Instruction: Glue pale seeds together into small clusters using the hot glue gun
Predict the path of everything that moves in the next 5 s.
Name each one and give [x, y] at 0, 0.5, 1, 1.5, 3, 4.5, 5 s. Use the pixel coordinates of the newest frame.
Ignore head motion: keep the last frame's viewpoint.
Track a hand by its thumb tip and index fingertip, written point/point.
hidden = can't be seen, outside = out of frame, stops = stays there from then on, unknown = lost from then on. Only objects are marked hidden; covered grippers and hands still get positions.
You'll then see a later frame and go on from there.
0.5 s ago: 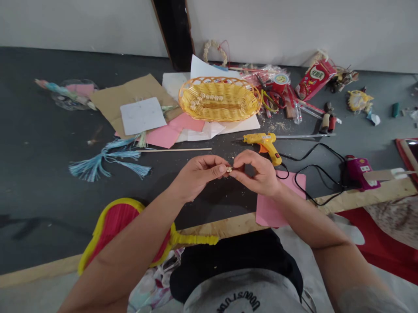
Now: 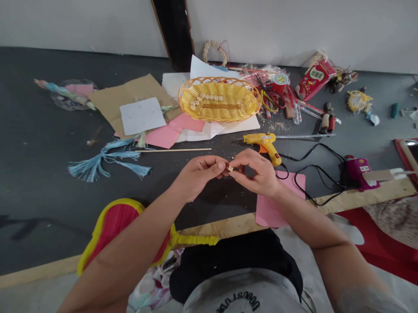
small pale seed cluster: [231, 169] [235, 163] [235, 166] [241, 161] [230, 170] [230, 170] [224, 162]
left hand: [228, 165]/[229, 168] [227, 162]/[230, 163] [227, 165]/[223, 170] [226, 163]/[219, 175] [230, 172]/[227, 174] [230, 171]/[230, 170] [225, 162]/[223, 163]
right hand: [231, 172]/[230, 169] [235, 167]/[236, 165] [235, 170]/[236, 166] [240, 165]/[240, 160] [229, 176]/[228, 170] [229, 175]/[228, 168] [234, 168]/[231, 156]

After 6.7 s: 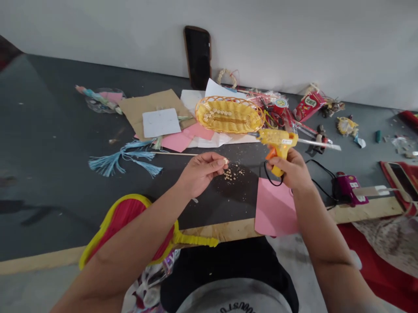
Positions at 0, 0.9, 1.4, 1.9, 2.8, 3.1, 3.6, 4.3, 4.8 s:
yellow hot glue gun: [280, 143] [263, 157] [261, 159] [262, 159] [262, 159] [261, 159] [261, 158] [260, 159] [258, 157]
small pale seed cluster: [227, 161] [224, 158] [223, 156] [223, 157] [224, 157] [224, 157] [223, 156] [223, 155] [221, 152]
right hand: [269, 158]/[271, 152] [268, 164]/[256, 174] [263, 168]/[252, 176] [263, 169]/[253, 175] [262, 170]/[255, 176] [263, 169]/[256, 177] [261, 169]/[255, 176] [261, 170]/[254, 177] [263, 164]/[255, 172]

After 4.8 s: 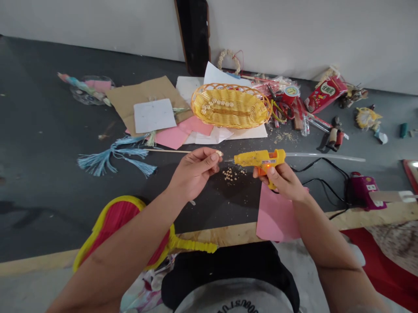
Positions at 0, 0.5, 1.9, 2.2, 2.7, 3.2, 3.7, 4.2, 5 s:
yellow hot glue gun: [264, 161] [275, 149] stops
small pale seed cluster: [219, 153] [221, 153] [230, 165] [233, 167] [233, 169] [234, 171] [234, 173] [234, 178] [235, 176]
left hand: [222, 157]/[218, 157] [223, 158]/[218, 159] [233, 166]/[229, 169] [235, 169]/[231, 172] [236, 170]/[231, 174] [236, 171]/[231, 175] [236, 173]/[230, 176] [236, 179]/[228, 182] [236, 176]/[232, 180]
right hand: [269, 168]/[259, 174] [284, 145]/[284, 157] [241, 168]/[238, 169] [240, 169]/[236, 171] [239, 170]/[235, 171] [239, 172]/[237, 175] [238, 173]/[237, 177] [236, 184]/[232, 171] [234, 182]/[234, 174]

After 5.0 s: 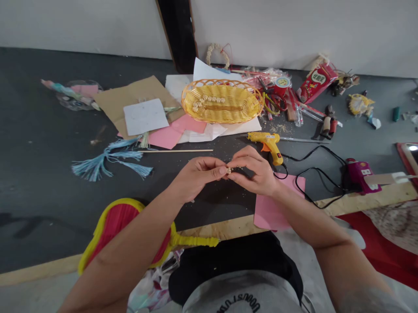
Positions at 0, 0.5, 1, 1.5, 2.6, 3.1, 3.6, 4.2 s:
small pale seed cluster: [229, 170] [229, 172] [229, 172] [230, 170] [233, 165] [229, 170] [234, 166] [242, 159]
left hand: [230, 170]/[228, 175] [230, 172]/[226, 177] [230, 172]/[226, 178] [229, 169]/[229, 171] [228, 167]/[226, 171] [231, 171]/[226, 174] [230, 168]/[228, 173] [223, 159]/[221, 168]
right hand: [229, 176]/[228, 168] [230, 177]/[227, 170] [230, 177]/[227, 171] [232, 174]/[229, 168] [235, 170]/[232, 163] [233, 171]/[228, 167] [234, 169]/[232, 165] [243, 161]/[238, 159]

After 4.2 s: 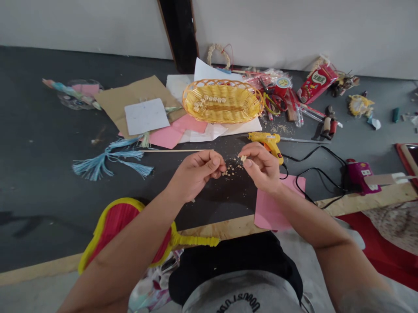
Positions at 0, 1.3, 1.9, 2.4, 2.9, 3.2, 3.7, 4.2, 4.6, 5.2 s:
small pale seed cluster: [243, 158] [225, 159] [224, 158] [227, 163] [231, 164] [228, 166] [197, 141] [199, 143] [220, 154] [228, 170]
left hand: [224, 159]/[222, 168] [226, 160]/[231, 160] [226, 158]/[232, 158] [231, 163]/[234, 164] [233, 167]/[235, 166] [233, 168]/[234, 165] [199, 138]/[204, 147] [202, 141]/[205, 147] [223, 157]/[223, 154] [232, 172]/[233, 171]
right hand: [244, 161]/[239, 159] [231, 168]/[231, 159] [256, 153]/[251, 162] [242, 158]/[237, 159] [235, 164]/[233, 166] [249, 152]/[247, 158] [267, 143]/[265, 162] [283, 135]/[282, 138] [304, 197]/[294, 193] [241, 177]/[232, 165]

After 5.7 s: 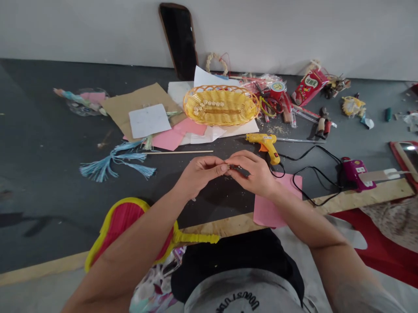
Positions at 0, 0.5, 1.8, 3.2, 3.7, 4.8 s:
yellow hot glue gun: [266, 143] [266, 143] [258, 143] [253, 151] [253, 151] [254, 146]
small pale seed cluster: [228, 166] [217, 152] [211, 148] [211, 148] [210, 149] [206, 145]
left hand: [230, 168]/[228, 171] [219, 153]/[218, 154] [213, 149]/[213, 154] [213, 149]/[211, 157] [213, 148]/[211, 158] [209, 145]/[207, 151]
right hand: [228, 170]/[223, 166] [239, 158]/[232, 160] [253, 162]/[248, 156] [255, 164]/[249, 173] [254, 163]/[250, 174] [262, 154]/[255, 153]

